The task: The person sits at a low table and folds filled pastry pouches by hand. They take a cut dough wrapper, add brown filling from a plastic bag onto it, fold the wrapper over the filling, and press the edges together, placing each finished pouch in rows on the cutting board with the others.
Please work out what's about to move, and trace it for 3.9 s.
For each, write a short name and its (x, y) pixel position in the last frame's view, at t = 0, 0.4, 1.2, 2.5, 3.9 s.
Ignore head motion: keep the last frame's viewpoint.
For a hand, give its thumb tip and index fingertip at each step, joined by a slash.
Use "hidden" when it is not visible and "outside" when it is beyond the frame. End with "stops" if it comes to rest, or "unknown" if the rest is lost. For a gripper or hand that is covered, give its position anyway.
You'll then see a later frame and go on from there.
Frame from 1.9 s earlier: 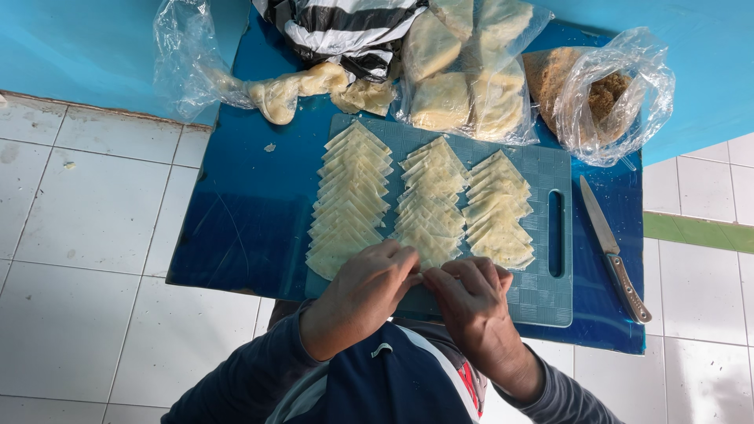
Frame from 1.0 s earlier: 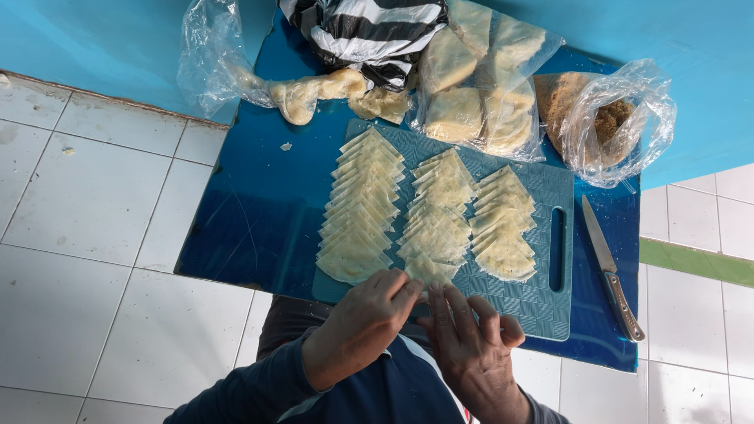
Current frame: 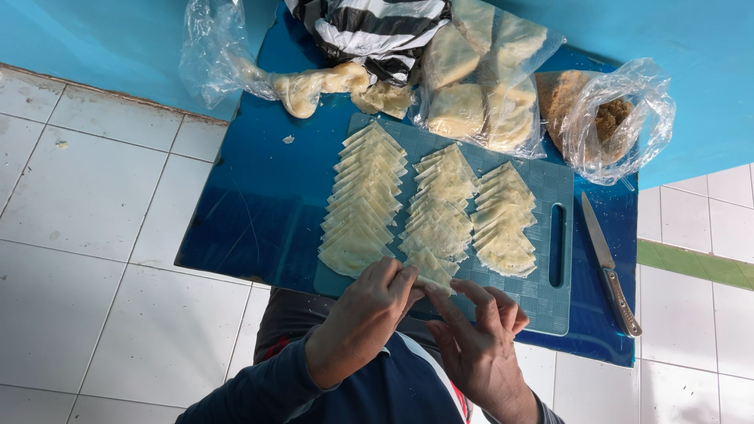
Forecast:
thin pale dough wrapper: (431, 284) (427, 277) (501, 326) hidden hidden
thin pale dough wrapper: hidden (423, 265) (423, 265) (434, 281) (439, 292)
left hand: (416, 295)/(415, 268) (422, 299)/(414, 269) (419, 287)/(416, 267) (398, 280)/(391, 266) (401, 300)/(408, 276)
right hand: (427, 326)/(432, 289) (450, 295)/(443, 271) (492, 336)/(495, 313) (431, 320)/(433, 292) (450, 275)/(451, 266)

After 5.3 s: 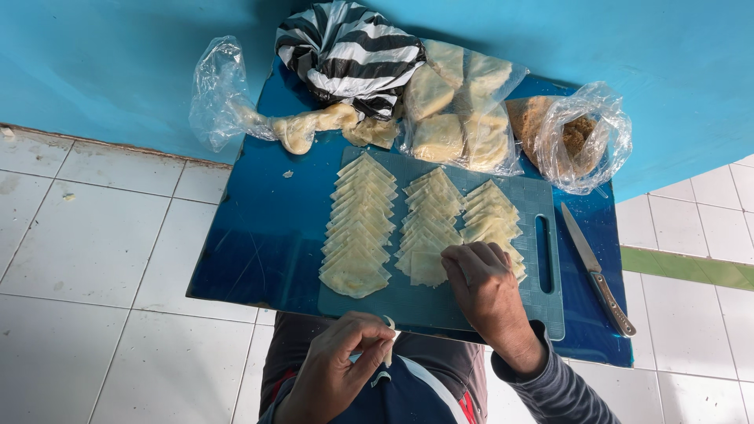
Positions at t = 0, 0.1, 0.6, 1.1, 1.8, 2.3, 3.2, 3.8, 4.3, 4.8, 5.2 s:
thin pale dough wrapper: (389, 344) (392, 344) (389, 346) (385, 341) (368, 336) (357, 336) (359, 338) (358, 338) (360, 340) (373, 344) (430, 312)
thin pale dough wrapper: (429, 269) (431, 272) (436, 267) (426, 260) (423, 290) (406, 275) (399, 275) (415, 264) (420, 266) (428, 263) (428, 263)
left hand: (387, 345)/(386, 335) (390, 345)/(389, 335) (389, 347)/(387, 338) (382, 339)/(383, 325) (362, 332)/(364, 321) (351, 332)/(353, 321) (353, 335)/(354, 324) (353, 333)/(353, 325) (355, 335)/(354, 326) (371, 333)/(375, 325) (420, 302)/(423, 289)
right hand: (446, 262)/(448, 255) (446, 264)/(448, 254) (431, 296)/(432, 274) (426, 290)/(417, 272) (430, 275)/(424, 259) (424, 279)/(421, 271) (415, 270)/(410, 263) (430, 256)/(431, 252) (432, 259)/(434, 247) (444, 287)/(444, 265) (445, 331)/(445, 291)

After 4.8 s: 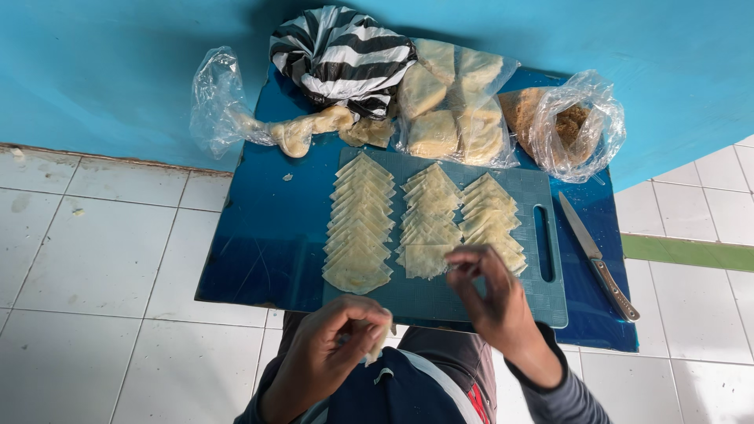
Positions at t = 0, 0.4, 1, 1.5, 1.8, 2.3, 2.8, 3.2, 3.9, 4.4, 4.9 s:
thin pale dough wrapper: (378, 338) (433, 304) (425, 295) (427, 295) (426, 294) (421, 292) (423, 292) (421, 292) (428, 293) stops
small clear plastic spoon: hidden hidden hidden hidden hidden hidden (588, 146) (581, 155) (451, 297) (444, 304) (600, 180)
left hand: (376, 328)/(379, 319) (422, 295)/(424, 282) (408, 291)/(403, 275) (399, 299)/(396, 287) (399, 298)/(394, 284) (395, 290)/(389, 279) (397, 288)/(392, 278) (396, 288)/(390, 280) (403, 297)/(396, 286) stops
right hand: (445, 280)/(444, 258) (448, 323)/(446, 284) (446, 303)/(448, 295) (518, 272)/(517, 253) (586, 153)/(594, 146) (612, 121)/(611, 115) (597, 123)/(592, 122) (595, 133)/(584, 130) (489, 307)/(482, 298) (478, 333)/(475, 306) (621, 207)/(615, 207)

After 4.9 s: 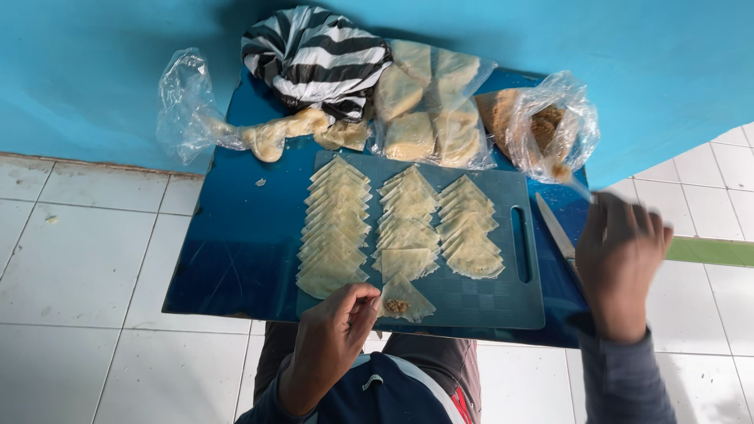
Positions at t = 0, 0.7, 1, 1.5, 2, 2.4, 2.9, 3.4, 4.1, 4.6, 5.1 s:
left hand: (378, 303)/(373, 292) (380, 310)/(384, 295) (390, 314)/(390, 297) (389, 315)/(394, 298) (395, 326)/(395, 306) (396, 325)/(395, 305) (395, 321)/(390, 313) (391, 315)/(388, 305) (393, 314)/(382, 302) (393, 304)/(381, 297) (390, 315)/(386, 300)
right hand: (592, 208)/(586, 208) (432, 322)/(434, 303) (431, 316)/(432, 308) (409, 314)/(410, 303) (410, 332)/(403, 306) (411, 331)/(403, 303) (411, 322)/(407, 310) (402, 327)/(399, 310) (400, 321)/(401, 310) (404, 316)/(403, 302) (408, 322)/(404, 302)

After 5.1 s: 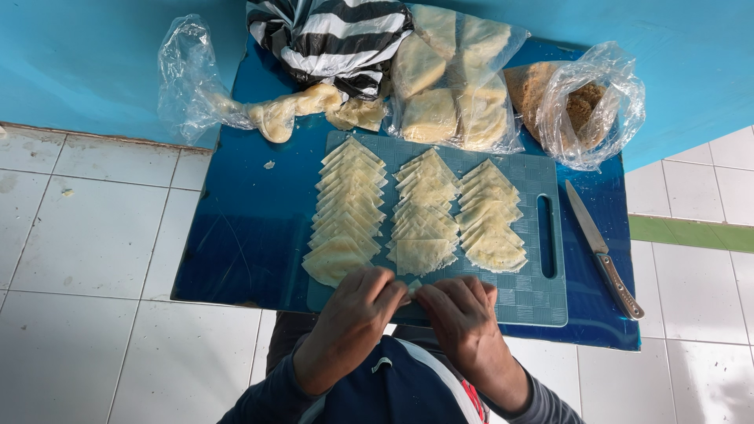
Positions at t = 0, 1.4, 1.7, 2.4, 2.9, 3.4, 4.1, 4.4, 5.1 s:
thin pale dough wrapper: (422, 256) (422, 256) (422, 256) (421, 252) (418, 250) (417, 246) (436, 234) (474, 240) (425, 282)
left hand: (405, 305)/(401, 291) (393, 300)/(394, 275) (382, 296)/(380, 272) (399, 280)/(394, 264) (388, 272)/(382, 255) (389, 259)/(384, 249) (399, 262)/(393, 244) (402, 261)/(394, 242) (403, 287)/(399, 260)
right hand: (422, 313)/(419, 293) (391, 316)/(377, 299) (385, 309)/(379, 287) (425, 289)/(424, 263) (414, 283)/(412, 254) (404, 270)/(411, 254) (444, 239)/(446, 231) (486, 238)/(487, 228) (413, 316)/(415, 286)

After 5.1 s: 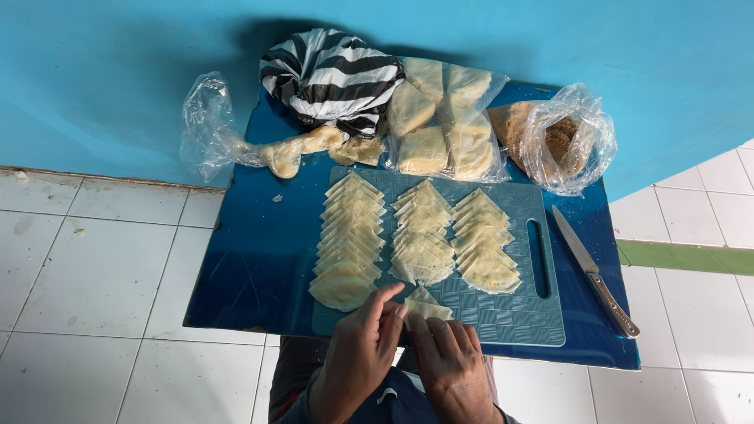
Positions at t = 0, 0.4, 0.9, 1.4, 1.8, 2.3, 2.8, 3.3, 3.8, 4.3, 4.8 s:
small clear plastic spoon: hidden hidden hidden hidden hidden (597, 155) (590, 165) (575, 195) (446, 318) (440, 320) (593, 216)
left hand: (405, 313)/(400, 286) (405, 312)/(400, 295) (399, 313)/(392, 299) (402, 306)/(395, 290) (403, 300)/(397, 287) (405, 303)/(398, 286) (401, 306)/(395, 290) (402, 316)/(394, 304) stops
right hand: (416, 343)/(416, 311) (446, 335)/(447, 321) (580, 169)/(584, 165) (607, 131)/(611, 122) (568, 115)/(557, 91) (598, 135)/(595, 126) (607, 139)/(594, 135) (609, 213)/(592, 206) (483, 335)/(475, 323) (477, 338)/(469, 320) (625, 257)/(615, 258)

